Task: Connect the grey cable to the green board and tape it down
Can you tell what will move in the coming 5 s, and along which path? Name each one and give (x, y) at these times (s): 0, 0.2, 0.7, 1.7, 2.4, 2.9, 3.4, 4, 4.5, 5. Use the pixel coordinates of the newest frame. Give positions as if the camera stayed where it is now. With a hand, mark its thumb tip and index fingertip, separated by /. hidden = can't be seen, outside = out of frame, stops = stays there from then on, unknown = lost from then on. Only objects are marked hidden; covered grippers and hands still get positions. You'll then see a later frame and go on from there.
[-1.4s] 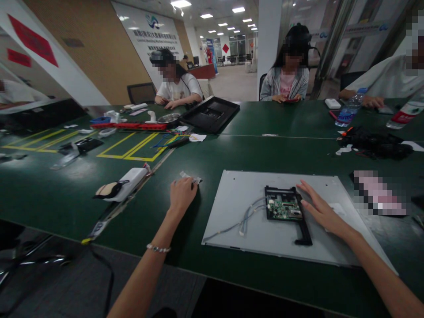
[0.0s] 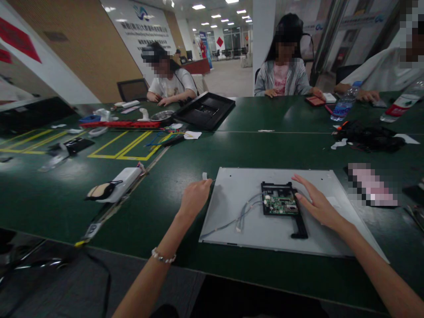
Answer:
long white tape strip: (205, 177) (214, 179) (221, 197) hidden (227, 188) (227, 188) (227, 188) (227, 188) (227, 188) (232, 188)
short white tape piece: (212, 181) (223, 184) (234, 188) (282, 179) hidden hidden hidden (269, 180) stops
left hand: (207, 187)/(209, 188) (219, 190)/(223, 190) (225, 193)/(228, 191) (252, 203)/(252, 192) unknown
right hand: (299, 196)/(296, 176) (285, 198)/(277, 182) (236, 193)/(228, 190) (288, 180)/(282, 180) (275, 184)/(268, 182) (274, 184)/(270, 184) (273, 184)/(269, 185) (287, 184)/(281, 179) (309, 191)/(302, 188) (314, 187)/(307, 182)

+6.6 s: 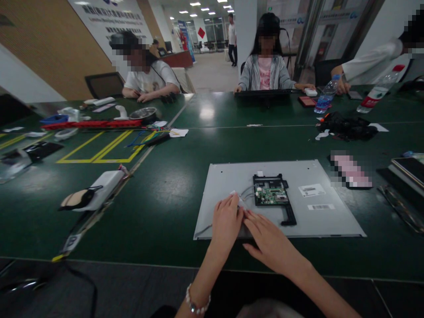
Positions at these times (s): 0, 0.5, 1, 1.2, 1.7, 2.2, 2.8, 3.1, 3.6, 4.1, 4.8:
grey metal display panel: (271, 196) (271, 196) (271, 196) (272, 196) (263, 197) (242, 193) (208, 191) (197, 192) (187, 192) stops
green circuit board in black bracket: (270, 192) (270, 192) (270, 192) (270, 192) (270, 192) (270, 192) (270, 192) (270, 192) (270, 192) (178, 180) (174, 174)
long white tape strip: (240, 201) (241, 203) (139, 188) stops
left hand: (239, 208)/(241, 196) (239, 208)/(238, 194) (222, 208)/(216, 193) (232, 213)/(231, 194) (295, 232)/(295, 213) (310, 236)/(305, 216) (265, 226)/(260, 206) (246, 226)/(244, 207) (208, 214)/(214, 199) (192, 186)/(185, 177) (185, 170)/(177, 167)
right hand: (249, 244)/(241, 221) (276, 235)/(270, 210) (355, 211)/(352, 199) (349, 210)/(345, 197) (338, 212)/(336, 198) (307, 217)/(305, 201) (260, 228)/(255, 206) (247, 237)/(241, 209) (231, 236)/(223, 209) (230, 233)/(223, 211) (230, 232)/(224, 209)

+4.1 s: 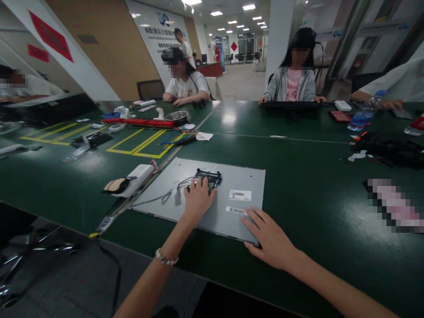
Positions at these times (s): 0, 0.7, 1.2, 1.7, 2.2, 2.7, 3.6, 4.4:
green circuit board in black bracket: (204, 182) (199, 174) (198, 173) stops
long white tape strip: (176, 187) (176, 187) (176, 187) (176, 187) (173, 185) (170, 183) (195, 155) (196, 156)
left hand: (214, 189)/(208, 179) (208, 172)/(202, 168) (207, 164)/(206, 156) (204, 159)/(209, 157) (176, 176)/(174, 175) (160, 187)/(164, 189) (182, 156)/(180, 154) (160, 167)/(162, 170)

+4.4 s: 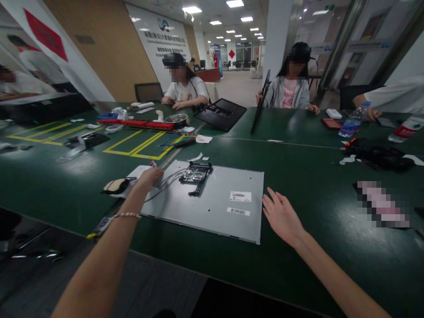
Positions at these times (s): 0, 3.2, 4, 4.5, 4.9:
grey metal display panel: (209, 195) (299, 225) (293, 213) stops
green circuit board in black bracket: (196, 174) (196, 174) (269, 192) (281, 201) (293, 213)
left hand: (163, 167)/(164, 170) (230, 197)/(231, 191) (262, 206)/(266, 173) (276, 217)/(279, 179) (287, 235)/(288, 191)

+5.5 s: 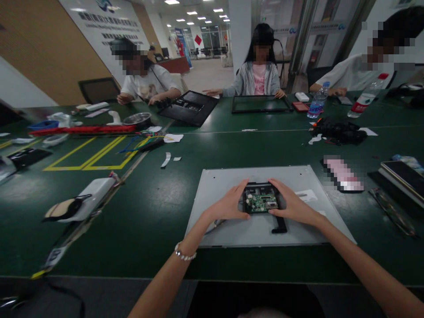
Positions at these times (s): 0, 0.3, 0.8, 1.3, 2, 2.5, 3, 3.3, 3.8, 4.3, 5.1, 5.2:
long white tape strip: (166, 160) (166, 160) (166, 160) (166, 160) (166, 160) (166, 160) (168, 154) (168, 155) (168, 154) (170, 158) (177, 169) (183, 168)
short white tape piece: (177, 159) (177, 159) (177, 159) (177, 159) (177, 159) (177, 159) (177, 159) (174, 156) (175, 156) (176, 160) (182, 171) (188, 169)
left hand: (250, 220)/(249, 178) (250, 218)/(249, 179) (251, 219)/(250, 178) (251, 220)/(250, 179) (226, 185)/(225, 168) (181, 161)/(175, 158) (171, 160)/(172, 163) (170, 161)/(170, 163) (173, 160)/(173, 163) (173, 164)/(173, 169) (180, 176)/(180, 180) (185, 174)/(186, 177)
right hand: (272, 211)/(269, 181) (272, 211)/(270, 181) (273, 211)/(271, 181) (275, 208)/(272, 181) (276, 203)/(274, 180) (276, 199)/(274, 180) (275, 198)/(272, 179) (275, 198)/(272, 180) stops

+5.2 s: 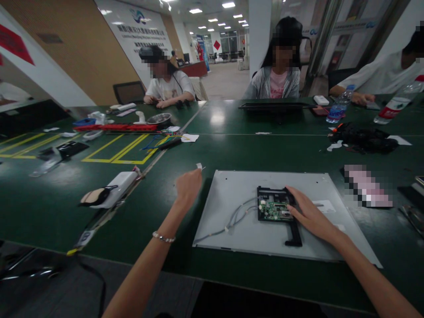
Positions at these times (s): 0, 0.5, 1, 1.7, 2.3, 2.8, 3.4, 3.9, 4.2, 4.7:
long white tape strip: (199, 166) (230, 180) stops
short white tape piece: (203, 168) (235, 179) (254, 189) (286, 205) (291, 188) (272, 184) (265, 183) stops
left hand: (200, 173)/(200, 175) (230, 183)/(229, 187) (259, 208)/(261, 208) (277, 213)/(280, 210) (263, 222)/(268, 202) (261, 220)/(267, 201) (260, 218)/(266, 200) (260, 217)/(267, 199) (261, 217)/(267, 199) (247, 205)/(251, 191)
right hand: (291, 207)/(287, 188) (291, 207)/(290, 185) (289, 209)/(282, 194) (291, 210)/(284, 206) (298, 196)/(291, 193) (274, 185)/(269, 185) stops

